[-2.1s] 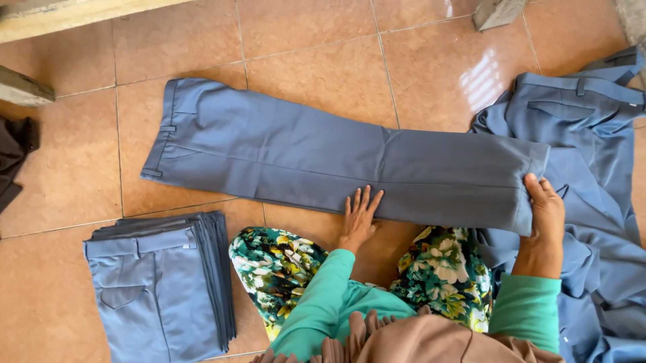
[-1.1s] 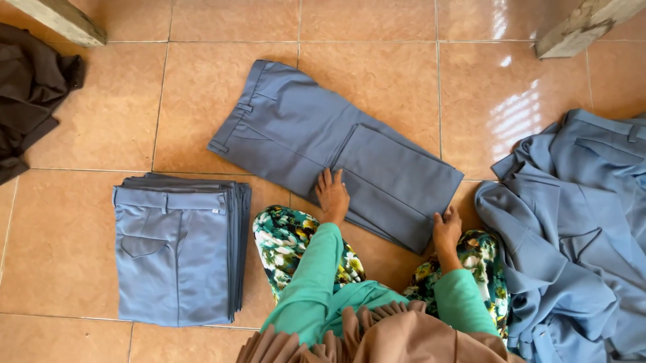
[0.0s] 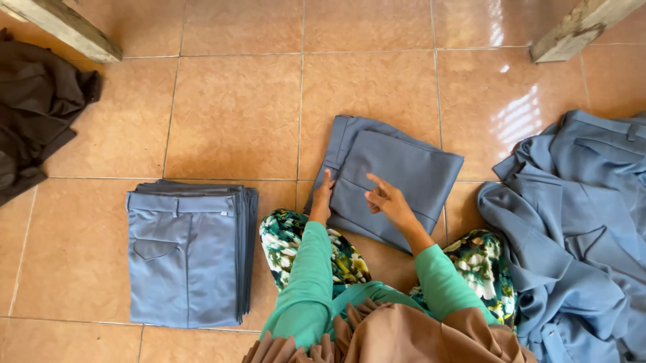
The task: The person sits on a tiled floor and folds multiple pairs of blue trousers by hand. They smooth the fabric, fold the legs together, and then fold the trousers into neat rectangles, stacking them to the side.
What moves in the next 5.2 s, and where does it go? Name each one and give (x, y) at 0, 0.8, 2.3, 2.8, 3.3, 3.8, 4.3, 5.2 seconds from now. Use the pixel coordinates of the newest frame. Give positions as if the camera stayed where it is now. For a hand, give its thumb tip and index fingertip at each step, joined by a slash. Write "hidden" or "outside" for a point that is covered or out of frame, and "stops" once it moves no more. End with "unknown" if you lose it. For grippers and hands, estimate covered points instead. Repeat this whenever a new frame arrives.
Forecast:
blue trousers: (389, 184) (385, 181) (390, 177) (384, 203) (325, 175) (188, 259) stops
left hand: (328, 169)/(335, 182) (338, 203)/(321, 199) (375, 219)/(359, 213) (387, 239)/(357, 211) (282, 208)/(270, 190) (197, 320)/(175, 334) (156, 349)/(148, 358) (219, 224)/(202, 209)
right hand: (366, 194)/(369, 175) (391, 242)/(405, 207) (405, 221)/(401, 225) (432, 191)/(437, 198) (375, 129)/(382, 120) (226, 214)/(240, 193) (242, 197)/(250, 179) (224, 219)/(207, 204)

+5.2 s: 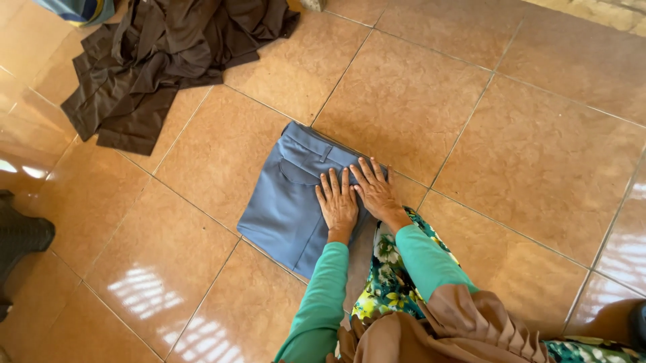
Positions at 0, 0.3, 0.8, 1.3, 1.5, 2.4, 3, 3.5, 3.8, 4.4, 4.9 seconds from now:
left hand: (351, 189)/(346, 169) (379, 184)/(375, 164) (490, 226)/(492, 207) outside outside outside outside outside outside outside outside
right hand: (356, 186)/(350, 166) (383, 185)/(385, 164) (491, 228)/(509, 212) outside outside outside outside outside outside outside outside

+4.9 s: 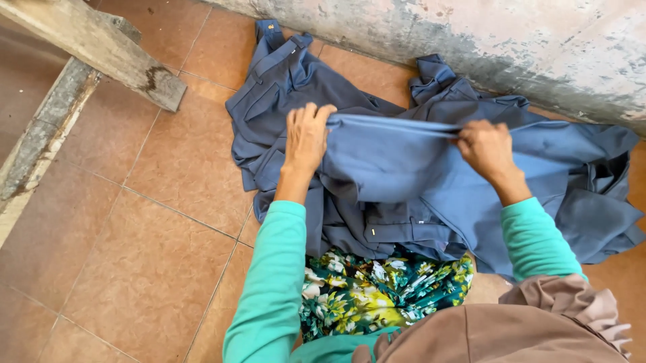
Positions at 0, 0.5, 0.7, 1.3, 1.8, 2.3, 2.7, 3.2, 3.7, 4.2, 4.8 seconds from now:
blue trousers: (454, 166) (390, 161) (356, 173) (242, 228) (180, 309) (164, 340) outside outside (157, 356) outside outside
left hand: (328, 131)/(333, 111) (256, 231)/(252, 235) (240, 242)/(234, 248) (180, 348)/(181, 355) outside (161, 357)/(189, 337) outside outside outside outside outside
right hand: (458, 138)/(461, 140) (358, 195)/(361, 200) (323, 188)/(326, 194) (254, 269)/(257, 270) (230, 302)/(233, 302) (229, 304)/(232, 305) (230, 303)/(220, 309) (235, 330)/(228, 315) (254, 233)/(256, 228) (195, 271)/(187, 259) (120, 260)/(119, 266)

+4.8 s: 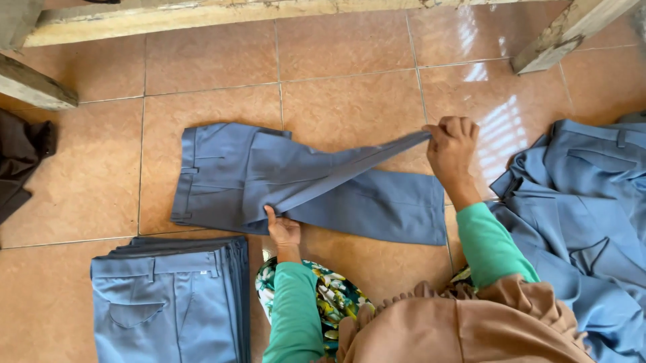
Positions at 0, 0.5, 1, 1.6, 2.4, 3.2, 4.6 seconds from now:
blue trousers: (303, 182) (312, 188) (316, 190) (318, 190) (314, 190) (354, 200) (404, 214)
left hand: (268, 208)/(278, 207) (257, 210)/(270, 217) (320, 231)/(322, 220) (319, 227)/(316, 223) (327, 225)/(325, 214) (394, 213)/(400, 213) (357, 218)/(369, 215)
right hand: (432, 129)/(426, 132) (431, 239)/(421, 229) (428, 208)/(444, 203) (433, 208)/(441, 211) (424, 218)/(436, 217) (440, 194)/(449, 173) (395, 224)/(403, 194)

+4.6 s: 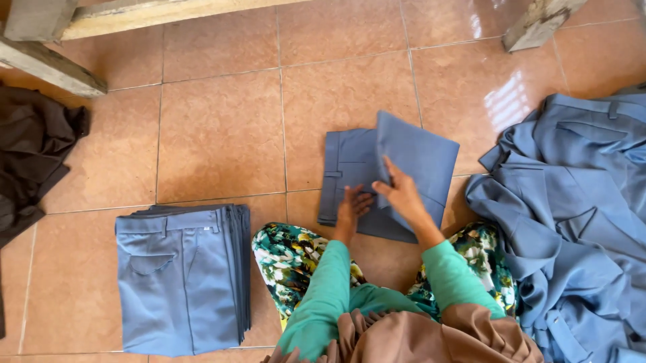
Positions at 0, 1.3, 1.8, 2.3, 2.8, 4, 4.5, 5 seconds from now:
blue trousers: (389, 179) (377, 181) (377, 185) (382, 186) (356, 195) (369, 192) (347, 188) (164, 269)
left hand: (347, 186)/(361, 185) (366, 171)/(357, 157) (338, 184)/(325, 170) (346, 211)/(324, 207) (330, 203)/(324, 205) (363, 223)/(344, 219) (311, 217)/(305, 202) (177, 329)/(156, 330)
right hand: (375, 183)/(384, 156) (375, 169)/(381, 154) (418, 160)/(429, 143) (387, 245)/(395, 204) (394, 238)/(380, 213) (421, 183)/(422, 188) (395, 146)/(400, 139) (209, 211)/(219, 192)

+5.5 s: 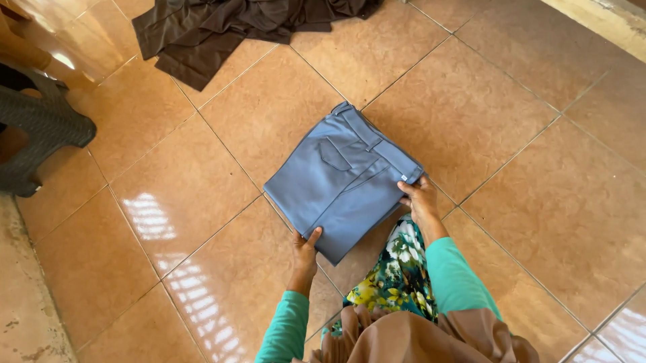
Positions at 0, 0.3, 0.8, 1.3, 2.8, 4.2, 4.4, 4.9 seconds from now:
left hand: (320, 227)/(305, 217) (322, 227)/(307, 217) (295, 229)/(282, 228) (388, 175)/(381, 153) (585, 326)/(604, 305) outside outside outside
right hand: (398, 182)/(411, 169) (400, 182)/(415, 170) (408, 191)/(419, 174) (396, 177)/(402, 154) (597, 335)/(632, 334) outside outside outside

